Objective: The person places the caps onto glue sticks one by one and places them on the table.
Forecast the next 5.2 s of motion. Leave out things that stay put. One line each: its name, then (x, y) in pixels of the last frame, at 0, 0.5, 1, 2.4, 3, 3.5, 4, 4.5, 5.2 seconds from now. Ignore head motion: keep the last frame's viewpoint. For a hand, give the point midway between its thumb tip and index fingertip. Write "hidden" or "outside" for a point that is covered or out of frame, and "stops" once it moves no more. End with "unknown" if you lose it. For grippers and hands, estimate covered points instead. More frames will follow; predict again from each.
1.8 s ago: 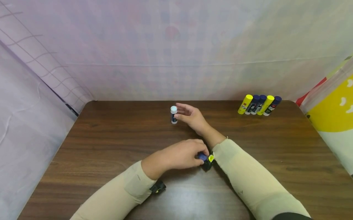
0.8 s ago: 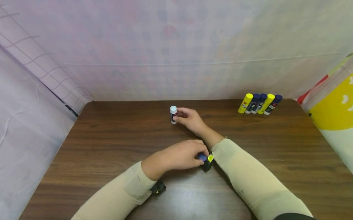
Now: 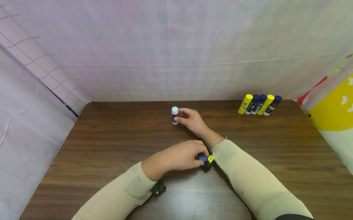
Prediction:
navy and white glue stick: (175, 116) (176, 116) (177, 116) (194, 108) (199, 106) (199, 110) (201, 114) (201, 115) (200, 119)
navy blue glue stick cap: (202, 158) (203, 158) (203, 158) (207, 139) (199, 121) (193, 114) (189, 113) stops
left hand: (209, 158) (210, 158) (210, 157) (214, 139) (204, 122) (197, 116) (193, 114) stops
right hand: (179, 115) (180, 115) (182, 115) (199, 108) (204, 107) (204, 109) (203, 115) (203, 117) (202, 120)

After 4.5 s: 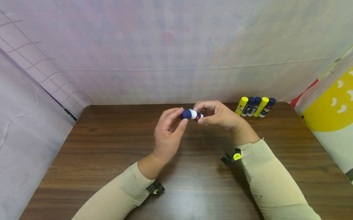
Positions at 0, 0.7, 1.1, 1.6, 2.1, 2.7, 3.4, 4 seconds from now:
navy and white glue stick: (199, 117) (198, 120) (198, 121) (198, 122) (199, 123) (198, 124) (200, 124) (215, 114)
navy blue glue stick cap: (186, 114) (186, 116) (187, 117) (188, 118) (189, 120) (190, 120) (193, 120) (210, 106)
left hand: (190, 114) (191, 115) (193, 116) (194, 117) (195, 117) (195, 118) (197, 120) (204, 126)
right hand: (201, 119) (199, 121) (199, 122) (199, 123) (200, 125) (199, 125) (202, 125) (217, 113)

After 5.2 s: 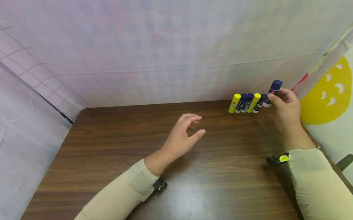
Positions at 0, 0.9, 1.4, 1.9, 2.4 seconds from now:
navy and white glue stick: (271, 96) (270, 104) (266, 106) stops
navy blue glue stick cap: (276, 86) (275, 97) (271, 98) stops
right hand: (273, 92) (272, 102) (268, 104) (267, 105) (265, 112)

